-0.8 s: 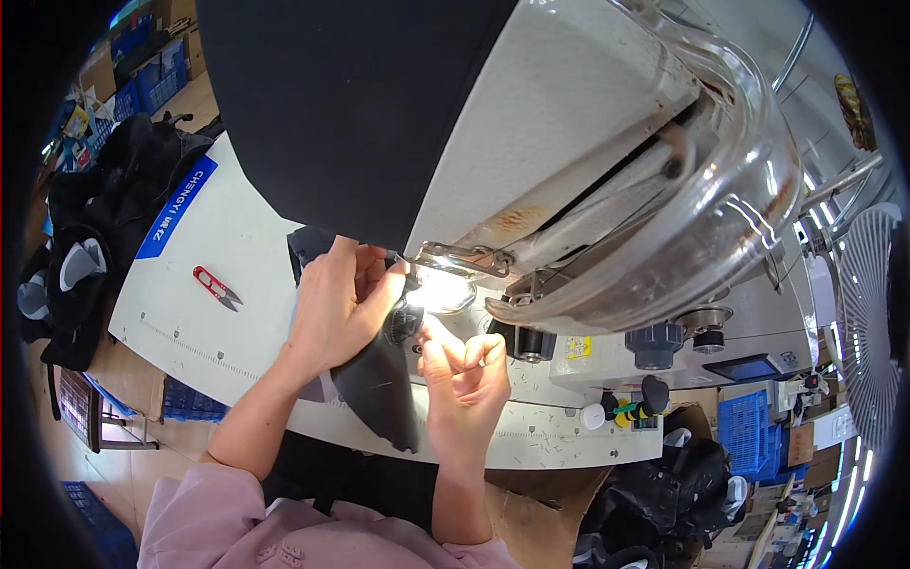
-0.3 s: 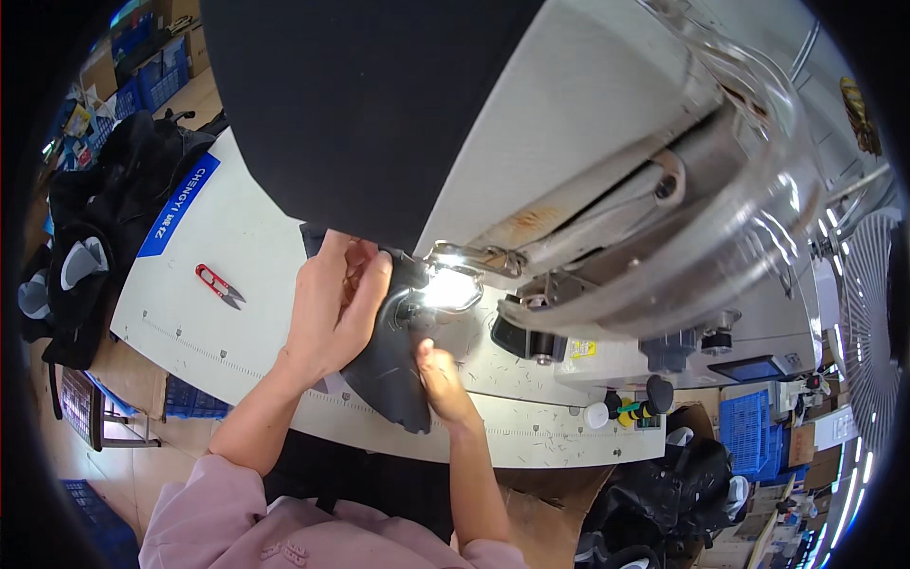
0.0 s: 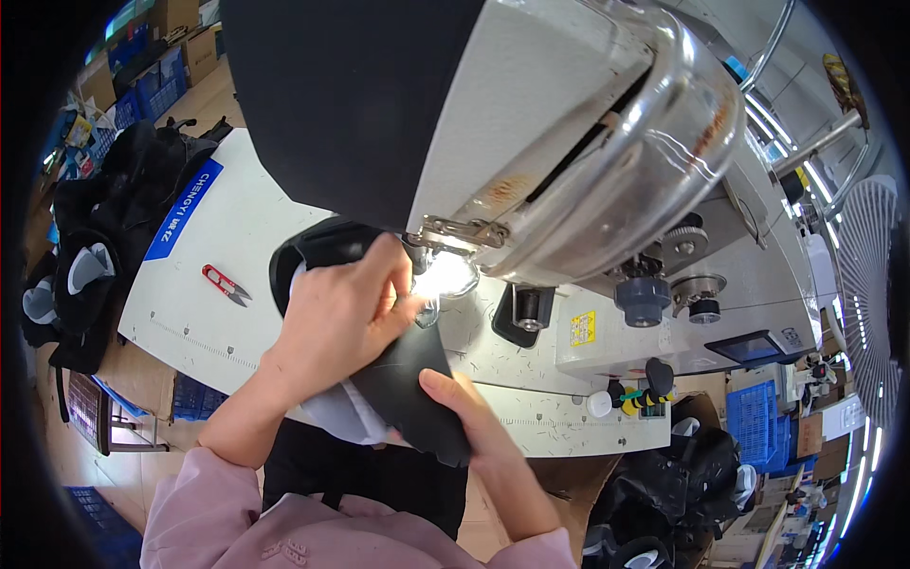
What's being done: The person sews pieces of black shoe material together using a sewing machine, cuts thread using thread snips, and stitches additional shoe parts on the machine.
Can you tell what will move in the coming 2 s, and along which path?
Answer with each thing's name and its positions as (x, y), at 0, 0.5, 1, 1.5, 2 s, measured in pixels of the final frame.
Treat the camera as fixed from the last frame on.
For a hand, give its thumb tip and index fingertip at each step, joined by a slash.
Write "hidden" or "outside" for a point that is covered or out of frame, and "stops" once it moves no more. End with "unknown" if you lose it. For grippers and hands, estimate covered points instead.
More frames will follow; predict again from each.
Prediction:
black shoe upper with gray lining: (375, 356) (377, 358) (376, 352) (370, 340) (366, 334)
left hand: (419, 298)/(387, 279) (417, 305)/(391, 282) (400, 283)/(391, 248) (392, 270)/(393, 253) (391, 239)/(399, 226)
right hand: (437, 369)/(392, 378) (417, 369)/(397, 394) (417, 355)/(391, 384) (413, 344)/(379, 365) (414, 329)/(375, 345)

